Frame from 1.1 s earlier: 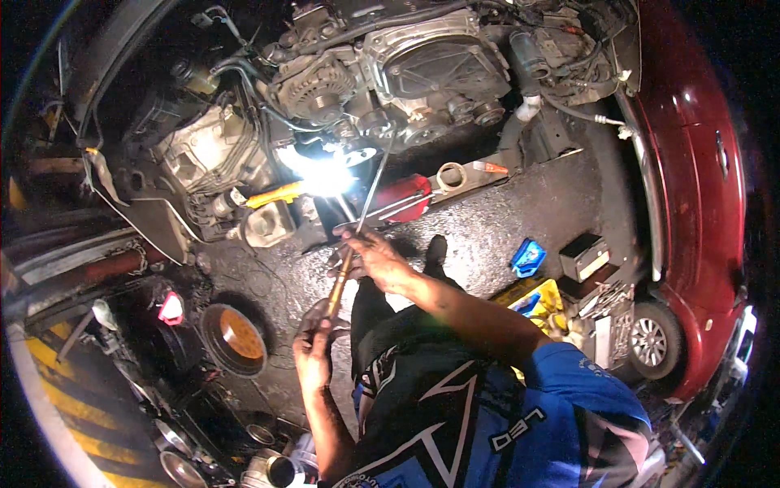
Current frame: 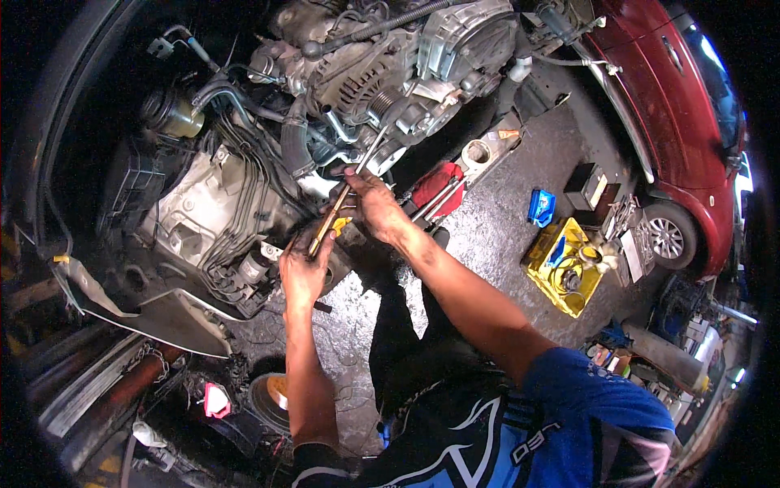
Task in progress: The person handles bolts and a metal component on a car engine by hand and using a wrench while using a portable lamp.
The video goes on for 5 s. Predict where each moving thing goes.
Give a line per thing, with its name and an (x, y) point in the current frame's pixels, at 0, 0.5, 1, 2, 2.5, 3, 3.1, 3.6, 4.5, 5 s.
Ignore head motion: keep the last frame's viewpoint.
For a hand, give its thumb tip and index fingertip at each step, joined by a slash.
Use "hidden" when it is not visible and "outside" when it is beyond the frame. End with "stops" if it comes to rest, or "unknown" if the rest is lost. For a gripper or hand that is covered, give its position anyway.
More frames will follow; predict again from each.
long screwdriver with amber handle: (350, 183) (339, 177) (367, 177) (391, 176) (348, 170) (346, 179) (377, 166) (336, 181) (347, 216) (352, 204)
left hand: (329, 236)/(322, 225) (318, 223)/(312, 212) (346, 232)/(336, 233) (383, 245)/(367, 243) (330, 210)/(320, 210) (331, 220)/(319, 222) (353, 230)/(340, 225) (304, 220)/(274, 211) (461, 69)/(434, 67) (462, 66)/(431, 77)
right hand: (351, 169)/(338, 177) (345, 163)/(331, 167) (361, 173)/(353, 177) (378, 185)/(370, 185) (353, 167)/(342, 159) (341, 171)/(334, 174) (357, 175)/(353, 179) (314, 219)/(310, 198) (343, 252)/(338, 232) (347, 261)/(342, 240)

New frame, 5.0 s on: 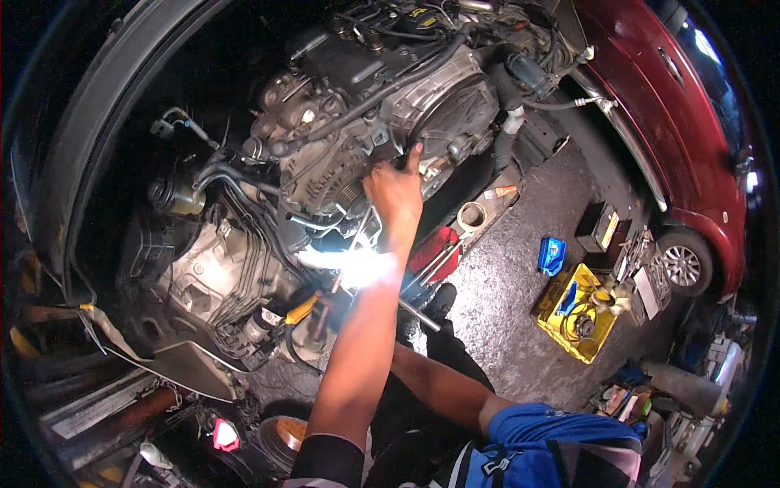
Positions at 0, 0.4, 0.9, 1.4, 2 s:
long screwdriver with amber handle: (339, 278) (383, 285) (439, 293) (603, 279) (696, 128)
metal engine bracket: (381, 144) (383, 149) (410, 184) (395, 169) (405, 178)
left hand: (419, 146)/(393, 159) (416, 140)/(398, 162) (368, 139)/(385, 149) (354, 147)/(370, 132) (367, 165)/(367, 150)
right hand: (335, 331)/(331, 311) (342, 335)/(338, 315) (444, 344)/(443, 331) (616, 315)/(612, 296) unknown

